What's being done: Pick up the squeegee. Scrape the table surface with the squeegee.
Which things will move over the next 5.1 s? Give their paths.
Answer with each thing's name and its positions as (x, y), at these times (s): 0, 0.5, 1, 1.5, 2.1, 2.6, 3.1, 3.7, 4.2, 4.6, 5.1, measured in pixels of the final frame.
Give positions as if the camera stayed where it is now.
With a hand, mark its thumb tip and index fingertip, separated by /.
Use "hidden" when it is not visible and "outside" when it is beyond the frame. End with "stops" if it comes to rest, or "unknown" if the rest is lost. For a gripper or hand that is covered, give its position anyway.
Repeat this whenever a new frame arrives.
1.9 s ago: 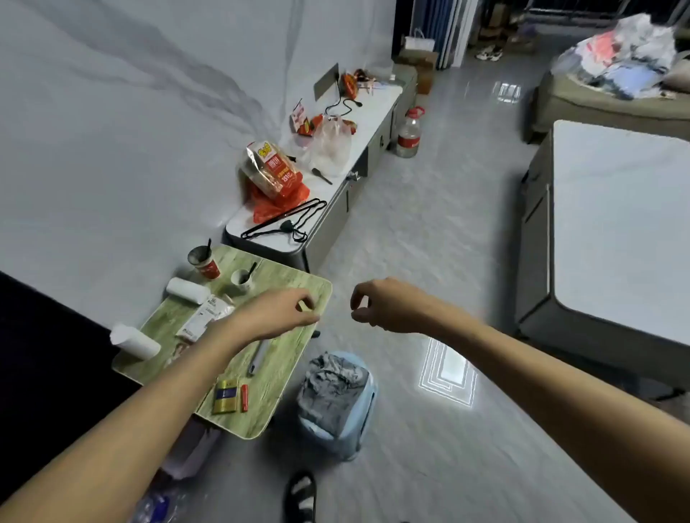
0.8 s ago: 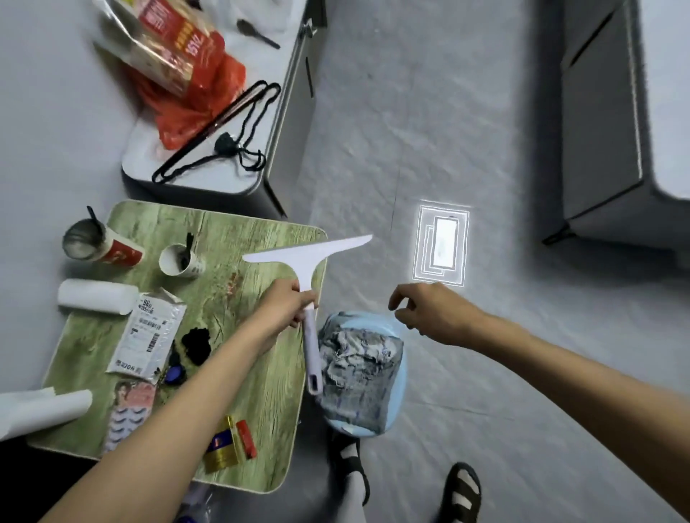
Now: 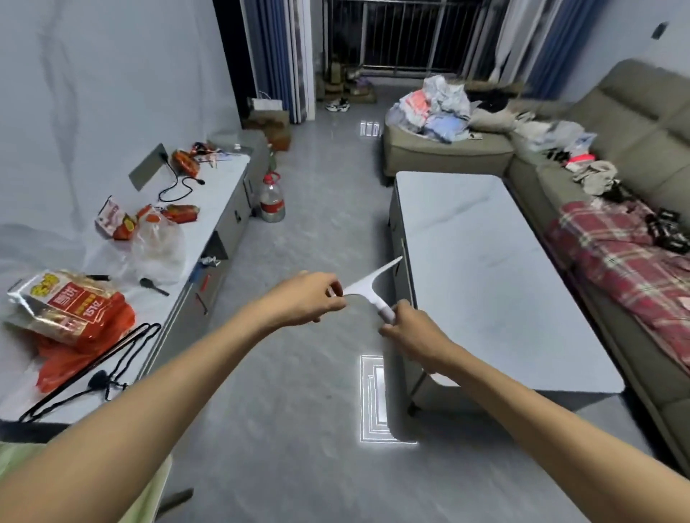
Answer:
white squeegee: (369, 292) (412, 189) (428, 144) (444, 115) (475, 133) (489, 164) (494, 167) (494, 178) (490, 187) (492, 174) (470, 176)
left hand: (346, 299)/(339, 299) (385, 188)/(382, 188) (406, 135)/(404, 137) (418, 108)/(415, 107) (450, 117)/(449, 115) (452, 170)/(456, 170) (450, 178)/(454, 179) (454, 175)/(456, 178) (452, 178)/(455, 180) (450, 174)/(452, 177) (449, 169)/(451, 168)
right hand: (385, 323)/(393, 321) (423, 206)/(427, 217) (431, 151)/(432, 159) (446, 124)/(447, 127) (475, 134)/(472, 139) (486, 164)/(486, 167) (491, 171)/(492, 174) (492, 176)/(498, 179) (483, 184)/(488, 187) (488, 172)/(492, 176) (467, 178)/(472, 177)

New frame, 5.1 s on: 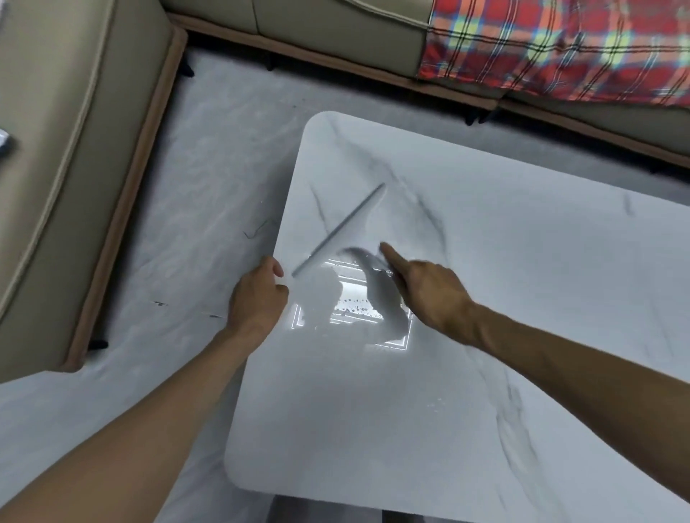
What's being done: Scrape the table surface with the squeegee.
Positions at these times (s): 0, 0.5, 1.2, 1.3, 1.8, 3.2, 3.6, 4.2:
white squeegee: (358, 237) (389, 194) (369, 336) (385, 344) (295, 304) (357, 457) (258, 497) (350, 473)
left hand: (275, 285)/(277, 276) (252, 300)/(258, 301) (255, 339)/(254, 318) (250, 345)/(247, 323) (232, 370)/(222, 343) (247, 459)/(234, 451) (225, 486)/(225, 482) (230, 467)/(247, 472)
right hand: (398, 275)/(385, 243) (412, 217)/(411, 201) (426, 370)/(403, 335) (434, 373)/(412, 335) (327, 356)/(319, 316) (411, 461)/(380, 448) (303, 490)/(281, 473) (399, 489)/(380, 453)

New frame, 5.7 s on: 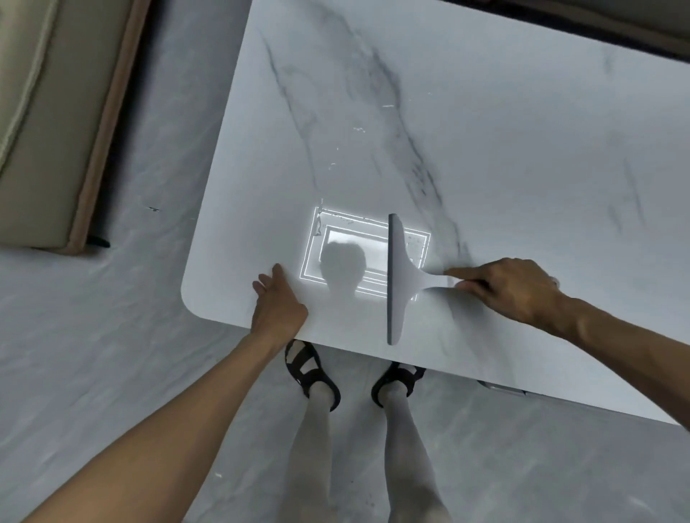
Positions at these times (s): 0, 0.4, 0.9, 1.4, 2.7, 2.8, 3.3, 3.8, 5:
white squeegee: (411, 280) (288, 318) (386, 234) (231, 269) (371, 49) (397, 76) outside (484, 88) (536, 7)
left hand: (288, 307)/(276, 268) (250, 288)/(233, 263) (257, 289)/(251, 266) (212, 258)/(195, 236) (323, 195)/(292, 161) (321, 193)/(292, 164) (369, 167)/(331, 109) (367, 169)/(331, 110) (362, 170)/(334, 113)
right hand: (460, 279)/(440, 263) (325, 305)/(307, 301) (432, 238)/(420, 228) (269, 253)/(261, 251) (410, 69)/(398, 56) (446, 99)/(432, 85) outside (532, 104)/(517, 95) (544, 35)/(536, 31)

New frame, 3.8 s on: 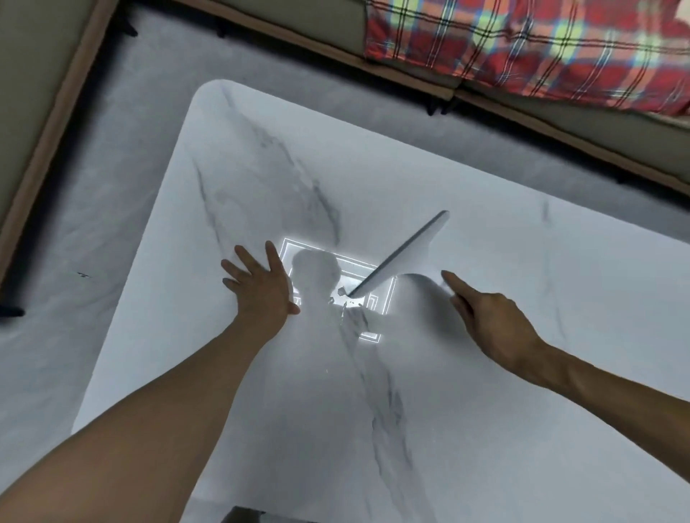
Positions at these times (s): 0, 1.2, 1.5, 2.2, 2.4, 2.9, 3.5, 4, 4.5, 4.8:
white squeegee: (416, 260) (472, 184) (395, 268) (428, 219) (365, 238) (432, 403) (291, 468) (285, 480) (301, 464) (370, 476)
left hand: (299, 304)/(263, 242) (292, 309)/(266, 247) (275, 349)/(274, 306) (284, 380)/(262, 332) (281, 380)/(261, 332) (274, 380)/(261, 338) (211, 460)/(207, 411) (182, 472)/(185, 425) (181, 492)/(184, 454) (213, 488)/(216, 450)
right hand: (459, 294)/(448, 271) (477, 215)/(472, 202) (420, 306)/(413, 281) (433, 248)/(422, 239) (389, 277)/(383, 256) (487, 442)/(466, 405) (342, 473)/(317, 452) (325, 494)/(301, 470) (352, 478)/(331, 457) (415, 509)/(397, 473)

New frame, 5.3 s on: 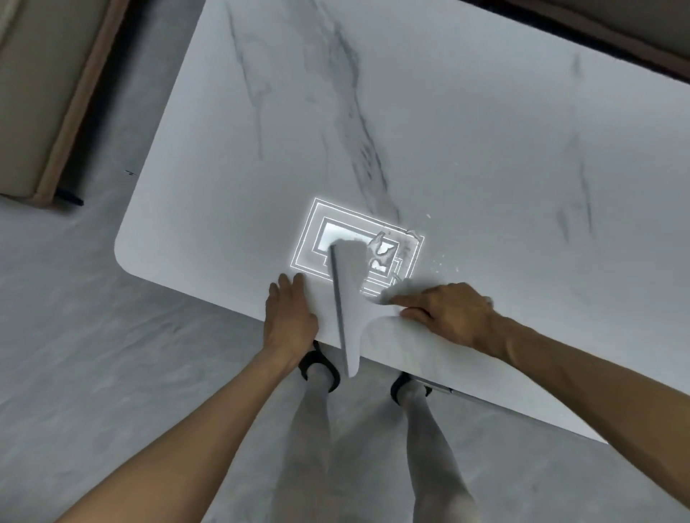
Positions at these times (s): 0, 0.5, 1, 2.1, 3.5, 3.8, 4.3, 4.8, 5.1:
white squeegee: (361, 311) (458, 303) (477, 322) (490, 215) (564, 46) (530, 35) (621, 89) (634, 153) (689, 124)
left hand: (297, 313)/(296, 275) (346, 305)/(328, 276) (354, 299)/(328, 274) (365, 290)/(358, 269) (444, 181)/(412, 119) (444, 180)/(411, 119) (444, 180)/(411, 119) (445, 175)/(423, 133) (477, 216)/(466, 189)
right hand: (404, 310)/(384, 296) (502, 303)/(477, 292) (524, 312)/(500, 303) (547, 209)/(528, 203) (598, 60)/(589, 51) (554, 69)/(551, 51) (651, 118)/(652, 100) (657, 198)/(655, 173) outside

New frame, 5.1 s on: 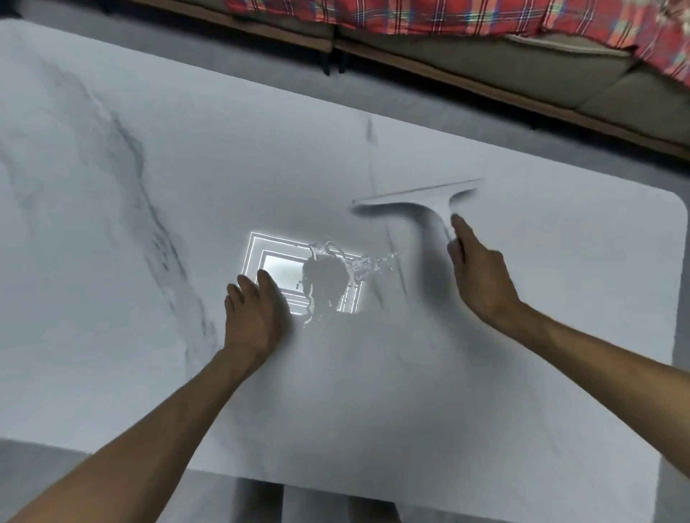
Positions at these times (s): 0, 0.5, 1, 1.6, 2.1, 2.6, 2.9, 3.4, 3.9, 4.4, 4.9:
white squeegee: (436, 199) (333, 227) (402, 220) (310, 299) (293, 401) (258, 386) (369, 377) (267, 478) (397, 460) (403, 474) (450, 467)
left hand: (260, 305)/(255, 274) (248, 328)/(239, 293) (244, 355)/(226, 319) (236, 352)/(223, 320) (184, 428)/(182, 400) (194, 468)/(196, 438) (211, 471)/(218, 442) (226, 489)/(225, 457) (287, 486)/(284, 447) (332, 489)/(324, 452) (319, 478)/(312, 452)
right hand: (453, 236)/(453, 205) (369, 262)/(353, 232) (434, 240)/(423, 216) (362, 327)/(341, 303) (342, 408)/(322, 381) (314, 385)/(299, 368) (414, 394)/(400, 368) (321, 475)/(301, 455) (452, 466)/(427, 440) (455, 461)/(431, 448) (497, 457)/(483, 440)

